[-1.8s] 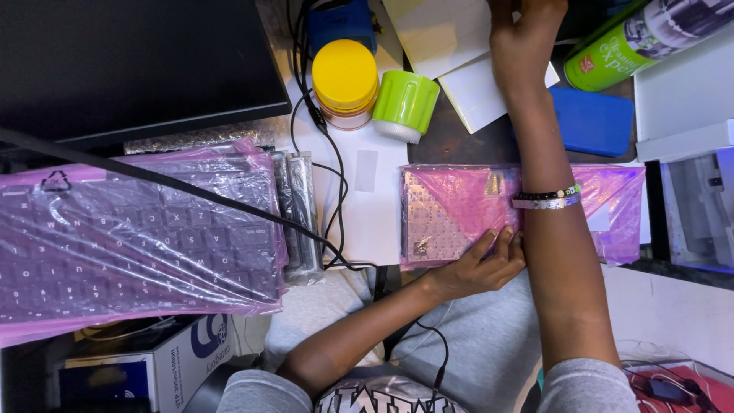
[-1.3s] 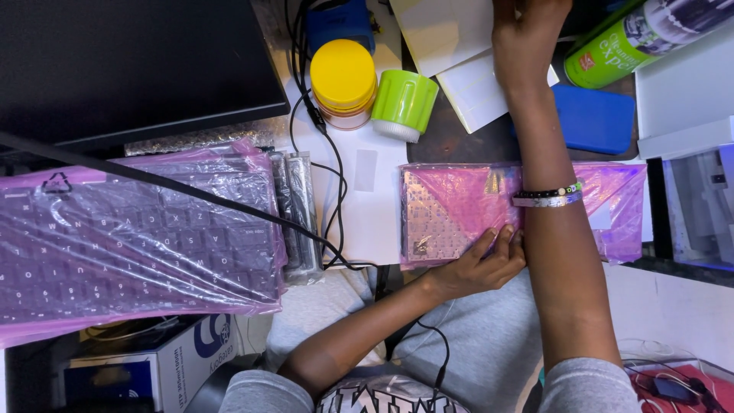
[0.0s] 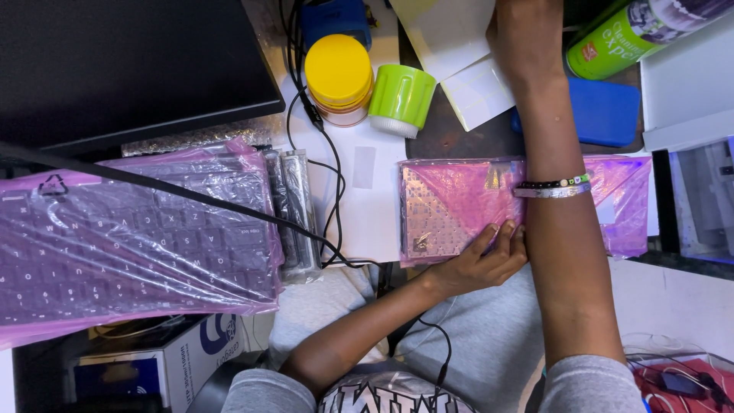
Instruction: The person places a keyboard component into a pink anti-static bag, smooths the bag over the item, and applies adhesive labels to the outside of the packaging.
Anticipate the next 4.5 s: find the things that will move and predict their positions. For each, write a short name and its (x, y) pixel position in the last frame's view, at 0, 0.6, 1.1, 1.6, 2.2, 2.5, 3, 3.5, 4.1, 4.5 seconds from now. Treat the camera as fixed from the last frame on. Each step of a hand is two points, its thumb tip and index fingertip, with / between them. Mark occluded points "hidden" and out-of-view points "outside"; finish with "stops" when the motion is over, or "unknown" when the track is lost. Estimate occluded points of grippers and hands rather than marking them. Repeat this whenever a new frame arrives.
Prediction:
white adhesive label: hidden hidden hidden (550, 222) (568, 229) (546, 237) (549, 251) (523, 236) (517, 240) (514, 242)
sheet of white labels: hidden (451, 60) (486, 122) stops
left hand: (513, 255)/(518, 234) (515, 247)/(519, 231) (515, 254)/(534, 246) (488, 232)/(510, 212) (478, 254)/(502, 225) (500, 256)/(516, 232) (496, 248)/(512, 233) (490, 250)/(496, 238) (493, 259)/(493, 223) (498, 268)/(504, 224)

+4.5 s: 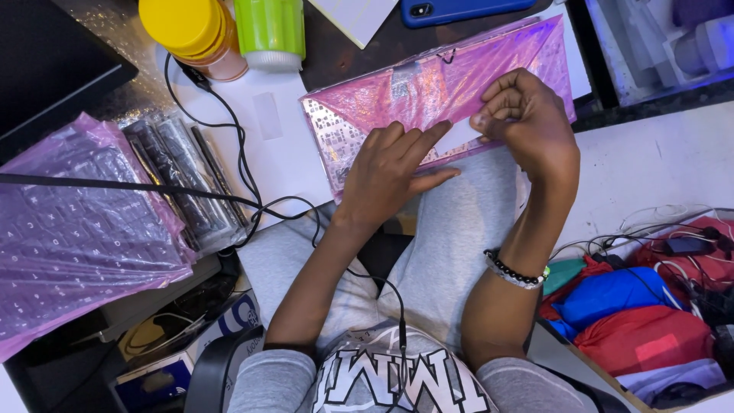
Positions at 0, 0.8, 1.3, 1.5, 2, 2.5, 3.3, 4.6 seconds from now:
sheet of white labels: (356, 15) (356, 15) (356, 15) (356, 15) (356, 15) (356, 15) (356, 15) outside
left hand: (457, 171)/(444, 121) (454, 156)/(453, 127) (448, 156)/(450, 126) (449, 148)/(446, 129) (440, 152)/(451, 136) (432, 150)/(449, 131) (431, 163)/(456, 146) (372, 162)/(379, 194)
right hand: (472, 122)/(485, 102) (471, 125)/(486, 102) (465, 133)/(488, 104) (466, 137)/(490, 94) (483, 129)/(485, 103) (470, 127)/(497, 97) (468, 142)/(502, 97) outside

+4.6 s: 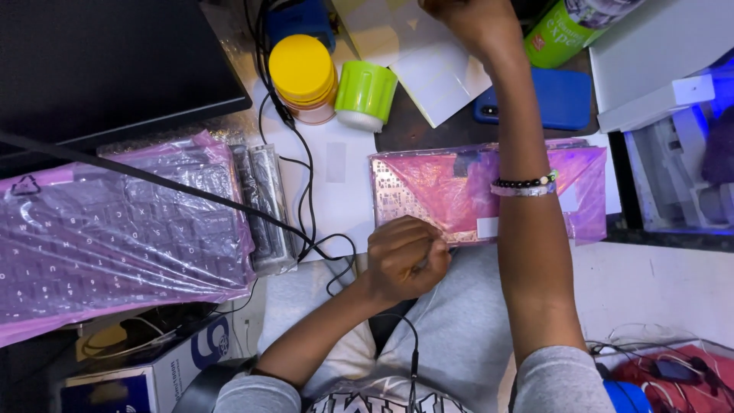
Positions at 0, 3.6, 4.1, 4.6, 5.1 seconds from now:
sheet of white labels: (422, 55) (438, 117) stops
left hand: (442, 238)/(432, 263) (494, 240)/(485, 186) (430, 249)/(429, 223) (443, 258)/(427, 231) (440, 262)/(444, 244)

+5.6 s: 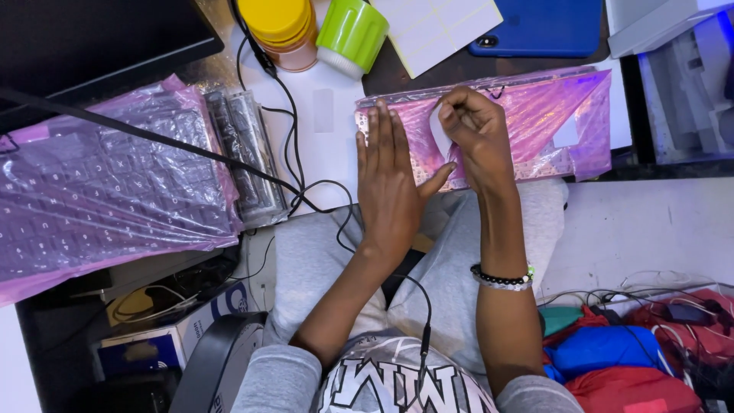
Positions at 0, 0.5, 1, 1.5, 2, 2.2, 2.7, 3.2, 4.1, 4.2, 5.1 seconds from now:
white adhesive label: (440, 131) (425, 149) (427, 169) (427, 172) (425, 171) (425, 172) stops
left hand: (455, 163)/(397, 115) (453, 175)/(376, 110) (452, 186)/(377, 109) (453, 190)/(379, 106) (452, 191)/(378, 108) (450, 193)/(379, 109) (427, 197)/(383, 111) (418, 189)/(380, 115) (422, 196)/(381, 113) (423, 198)/(380, 112) (414, 203)/(401, 117)
right hand: (441, 105)/(436, 113) (421, 129)/(420, 115) (421, 152)/(425, 141) (424, 152)/(425, 140) (419, 150)/(422, 136) (414, 145)/(432, 130) (428, 190)/(423, 129) (405, 147)/(420, 141) (422, 180)/(425, 134) (423, 191)/(424, 131) (398, 219)/(403, 167)

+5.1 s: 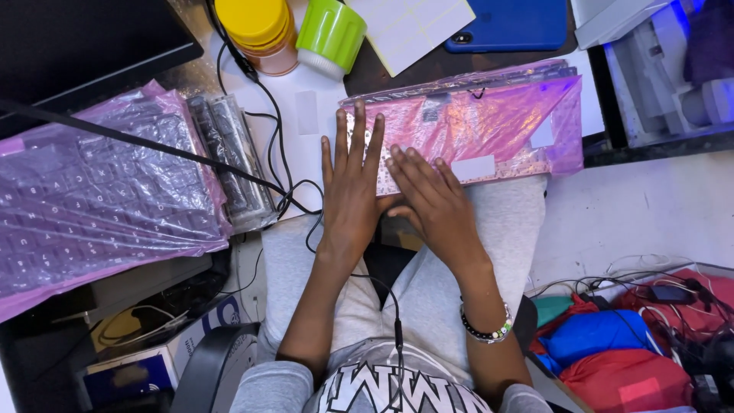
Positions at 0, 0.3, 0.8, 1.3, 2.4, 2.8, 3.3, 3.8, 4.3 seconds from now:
keyboard wrapped in folded pink bag: (463, 135) (463, 135) (463, 135) (469, 143) (471, 145) (467, 144) (487, 151) (607, 104) (475, 101)
left hand: (399, 198)/(380, 114) (401, 201)/(379, 117) (415, 203)/(387, 122) (411, 198)/(389, 125) (412, 211)/(383, 131) (370, 218)/(376, 151) (407, 263)/(390, 208) (421, 181)/(400, 122) (355, 153)/(349, 130)
right hand: (384, 213)/(386, 162) (390, 219)/(397, 194) (575, 175)/(579, 167) (561, 166)/(569, 173) (546, 181)/(575, 162) (447, 215)/(479, 161) (483, 177)/(477, 165) (642, 165)/(682, 156) (620, 120)/(625, 95)

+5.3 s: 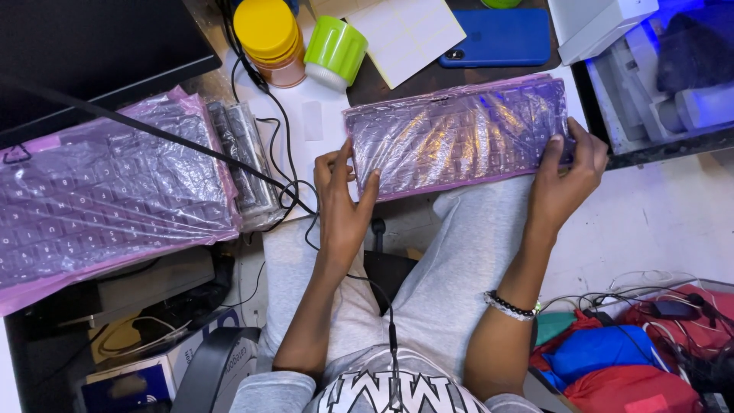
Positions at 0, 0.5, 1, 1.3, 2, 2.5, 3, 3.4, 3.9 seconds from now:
keyboard wrapped in folded pink bag: (459, 139) (460, 141) (458, 141) (462, 139) (464, 121) (464, 121) (464, 121) (464, 121) hidden
keyboard in loose pink bag: (94, 195) (94, 195) (94, 195) (94, 195) (94, 195) (128, 191) (122, 226) outside (419, 154)
left hand: (373, 173)/(349, 137) (370, 170)/(347, 141) (395, 196)/(345, 140) (388, 204)/(354, 151) (305, 284)/(306, 279) (219, 224)/(145, 187) (83, 266)/(89, 239) outside (372, 165)/(388, 171)
right hand: (561, 138)/(572, 120) (563, 136)/(572, 117) (561, 135)/(572, 112) (569, 133)/(583, 112) (555, 120)/(566, 108) (556, 138)/(569, 123) (558, 144)/(568, 129) (560, 149)/(579, 135) (536, 234)/(540, 171)

